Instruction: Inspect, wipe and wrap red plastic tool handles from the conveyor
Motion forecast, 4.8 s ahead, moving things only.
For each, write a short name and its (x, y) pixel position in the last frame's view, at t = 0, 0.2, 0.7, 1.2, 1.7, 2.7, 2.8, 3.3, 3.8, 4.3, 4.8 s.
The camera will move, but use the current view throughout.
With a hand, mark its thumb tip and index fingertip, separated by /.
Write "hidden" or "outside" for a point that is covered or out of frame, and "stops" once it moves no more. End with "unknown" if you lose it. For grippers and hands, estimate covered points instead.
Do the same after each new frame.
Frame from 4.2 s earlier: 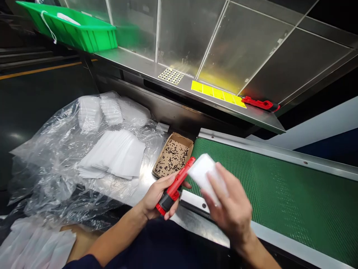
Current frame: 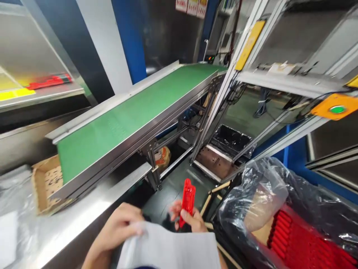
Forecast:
red plastic tool handle with black grip: (187, 204) (198, 203) (201, 202) (200, 205) (188, 213) (182, 227) (182, 228) (180, 236) (183, 250) (182, 236) (166, 243)
white foam sleeve: (168, 248) (176, 231) (161, 217) (164, 216) (162, 215) (163, 188) (166, 187) (176, 205) (179, 225) (180, 241) (171, 239)
left hand: (146, 229)/(139, 230) (157, 215)/(152, 223) (148, 209)/(142, 219) (142, 203)/(139, 203) (184, 232)/(170, 216) (170, 199)/(172, 198) (170, 201)/(173, 200) (170, 227)/(173, 224) (175, 243)/(174, 248) (177, 234)/(178, 228) (163, 215)/(171, 226)
right hand: (181, 213)/(175, 205) (198, 209)/(185, 203) (192, 206)/(190, 200) (187, 210)/(189, 203) (173, 220)/(174, 213) (176, 215)/(175, 220) (175, 214)/(175, 220) (177, 223)/(175, 231) (187, 245)/(188, 262) (186, 248)/(196, 264) (166, 263)/outside

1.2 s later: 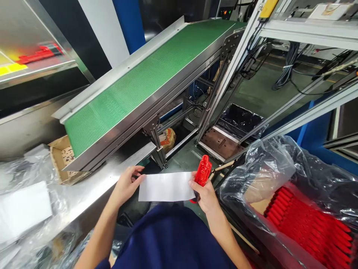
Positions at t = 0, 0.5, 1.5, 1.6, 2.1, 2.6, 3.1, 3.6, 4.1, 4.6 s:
red plastic tool handle with black grip: (201, 178) (190, 184) (184, 196) (185, 196) (182, 203) (185, 213) (184, 203) (169, 207) (139, 191) (132, 263)
white foam sleeve: (167, 187) (165, 185) (167, 163) (169, 163) (179, 178) (182, 194) (182, 207) (174, 205) (140, 189) (131, 261)
left hand: (146, 175)/(143, 175) (185, 200)/(173, 186) (173, 173)/(176, 173) (174, 175)/(176, 174) (173, 196)/(177, 194) (178, 208)/(177, 211) (179, 201)/(180, 197) (167, 186)/(174, 195) (132, 196)/(146, 190) outside/(133, 262)
right hand: (188, 182)/(191, 177) (175, 190)/(176, 184) (178, 186)/(178, 190) (178, 185)/(178, 190) (180, 192)/(178, 199) (188, 210)/(189, 222) (187, 212)/(196, 224) (169, 222)/(174, 238) (161, 201)/(163, 205) (150, 243)/(158, 233)

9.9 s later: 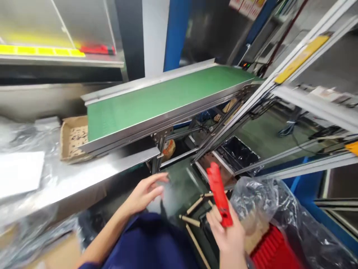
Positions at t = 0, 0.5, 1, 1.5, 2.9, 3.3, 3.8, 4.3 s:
red plastic tool handle: (219, 194) (130, 197) (139, 203) (149, 202) (156, 202) (151, 209) (152, 202) (153, 207)
left hand: (163, 189)/(168, 177) (112, 195)/(124, 179) (115, 207)/(130, 184) (132, 212)/(142, 182) (143, 227)/(162, 209) (144, 222)/(161, 214) (152, 218)/(160, 214) (154, 220)/(162, 215)
right hand: (215, 201)/(205, 208) (154, 201)/(141, 185) (148, 222)/(155, 199) (158, 217)/(170, 191) (163, 186)/(168, 171) (160, 185)/(162, 168) (147, 198)/(159, 170) (157, 188)/(161, 173)

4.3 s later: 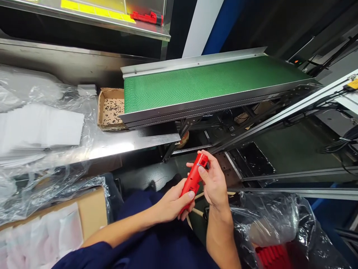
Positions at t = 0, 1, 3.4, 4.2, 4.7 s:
red plastic tool handle: (192, 182) (203, 171) (183, 160) (205, 157) (206, 158)
left hand: (196, 191)/(196, 191) (192, 175)/(196, 180) (146, 184)/(159, 168) (178, 146)/(177, 144) (175, 145)/(179, 139)
right hand: (200, 165)/(201, 153) (223, 169)/(228, 153) (190, 158)/(201, 144) (216, 166)/(229, 158) (215, 171)/(233, 164)

